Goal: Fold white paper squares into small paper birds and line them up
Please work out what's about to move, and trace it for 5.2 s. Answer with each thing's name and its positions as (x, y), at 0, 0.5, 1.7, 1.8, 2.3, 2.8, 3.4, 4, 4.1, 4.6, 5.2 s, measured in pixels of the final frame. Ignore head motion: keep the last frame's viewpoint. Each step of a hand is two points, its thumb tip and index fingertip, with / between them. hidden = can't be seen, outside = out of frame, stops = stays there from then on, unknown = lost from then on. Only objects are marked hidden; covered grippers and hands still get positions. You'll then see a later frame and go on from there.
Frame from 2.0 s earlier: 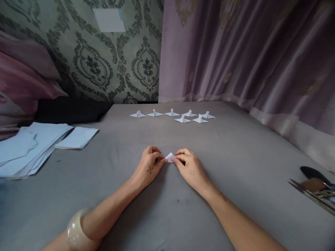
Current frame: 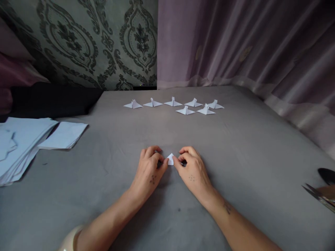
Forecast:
white origami paper square: (171, 160) (171, 160) (173, 163) (173, 162) (173, 161) (176, 169) (179, 169) (180, 167) (180, 167) (178, 168) (171, 166)
left hand: (166, 159)/(164, 164) (165, 159)/(162, 162) (178, 178)/(178, 168) (172, 170)/(173, 170) (168, 165)/(170, 165) (167, 171)/(174, 171) (168, 172)/(174, 173) (180, 180)/(177, 172) (177, 175)/(174, 170) (171, 168)/(170, 165) (158, 164)/(163, 160)
right hand: (175, 157)/(178, 164) (175, 159)/(180, 164) (181, 162)/(182, 163) (183, 164)/(182, 163) (189, 159)/(184, 156) (181, 168)/(177, 164) (186, 166)/(177, 165) (186, 166)/(181, 162) (185, 167)/(182, 166) (184, 168)/(181, 169) (181, 165)/(184, 171)

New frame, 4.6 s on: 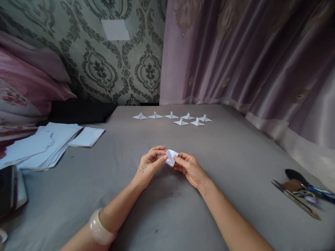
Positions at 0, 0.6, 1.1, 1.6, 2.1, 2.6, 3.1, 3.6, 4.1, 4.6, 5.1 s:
white origami paper square: (171, 158) (167, 158) (163, 161) (168, 158) (159, 154) (160, 153) (161, 153) (161, 153) stops
left hand: (167, 156)/(166, 156) (158, 156)/(161, 153) (160, 155)/(155, 159) (164, 155)/(158, 150) (155, 152)/(151, 150) (159, 159)/(160, 154) (159, 165)/(162, 162) (157, 162)/(160, 161) (162, 164)/(164, 163) (162, 161)/(164, 163) (166, 164)/(165, 160)
right hand: (175, 157)/(174, 160) (174, 158)/(176, 163) (164, 171)/(170, 147) (177, 152)/(179, 146) (174, 159)/(169, 157) (168, 164)/(164, 152) (171, 165)/(169, 162) (171, 165)/(169, 161) (172, 165)/(168, 162) (172, 163)/(170, 163) (170, 160)/(169, 163)

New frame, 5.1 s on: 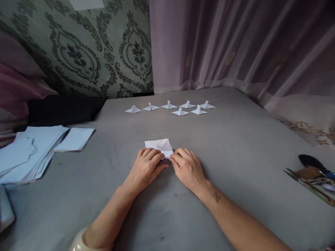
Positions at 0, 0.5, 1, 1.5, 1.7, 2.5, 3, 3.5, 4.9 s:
left hand: (166, 163)/(166, 158) (164, 157)/(164, 159) (165, 157)/(163, 159) (165, 157)/(163, 158) (165, 157)/(163, 158) (159, 158)/(163, 158) (162, 153)/(164, 144) (162, 153)/(159, 156) (152, 151)/(151, 152)
right hand: (172, 158)/(170, 161) (174, 157)/(172, 160) (174, 156)/(173, 160) (179, 157)/(180, 161) (182, 152)/(180, 151) (173, 162)/(163, 161) (173, 163)/(163, 164) (172, 165)/(165, 165) (168, 167)/(162, 160)

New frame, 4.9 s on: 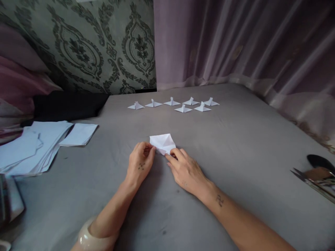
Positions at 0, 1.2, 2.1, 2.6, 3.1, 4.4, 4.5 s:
white origami paper square: (163, 144) (169, 146) (170, 143) (172, 144) (170, 145) (174, 149) (174, 147)
left hand: (155, 147)/(154, 148) (164, 155)/(168, 154) (165, 153)/(166, 155) (163, 156)/(169, 154) (165, 157)/(171, 155) (169, 157)/(173, 158) (169, 157)/(173, 157)
right hand: (171, 163)/(165, 157) (183, 158)/(174, 156) (174, 163)/(166, 159) (174, 164)/(168, 159) (170, 159)/(171, 160) (183, 156)/(184, 160) (177, 158)/(180, 160)

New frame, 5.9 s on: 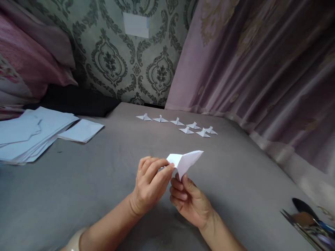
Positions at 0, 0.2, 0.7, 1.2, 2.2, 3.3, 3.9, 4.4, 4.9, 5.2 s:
white origami paper square: (183, 162) (184, 163) (186, 162) (185, 161) (180, 161) (181, 159) (181, 160) (179, 162) (178, 160) (175, 160)
left hand: (167, 171)/(174, 169) (167, 169)/(173, 164) (171, 167)/(175, 166) (174, 165)/(175, 165) (173, 162)/(172, 171) (175, 168)/(175, 170) (175, 168)/(174, 171) (172, 170)/(169, 172) (175, 165)/(170, 173) (170, 163)/(170, 174)
right hand: (184, 176)/(181, 183) (180, 177)/(179, 186) (178, 175)/(176, 178) (179, 172)/(176, 169) (179, 172)/(179, 175) (182, 170)/(183, 174) (181, 170)/(180, 172) (178, 173)/(178, 174) (179, 173)/(182, 173) (182, 169)/(184, 170)

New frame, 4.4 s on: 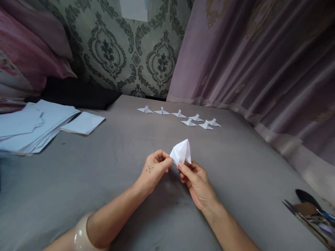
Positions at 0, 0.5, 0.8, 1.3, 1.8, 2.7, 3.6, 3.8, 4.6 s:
white origami paper square: (181, 153) (180, 152) (177, 152) (172, 159) stops
left hand: (174, 161)/(170, 162) (176, 156)/(172, 164) (172, 154)/(172, 165) (156, 159)/(162, 145) (172, 162)/(171, 156) (177, 167)/(176, 166) (172, 165)/(171, 168) (171, 164)/(170, 166) (163, 166)/(166, 166)
right hand: (180, 164)/(180, 165) (181, 164)/(184, 164) (184, 160)/(186, 161) (195, 168)/(179, 158) (188, 168)/(177, 155) (183, 170)/(176, 169) (182, 166)/(180, 169) (184, 167)/(182, 170) (181, 176)/(174, 172)

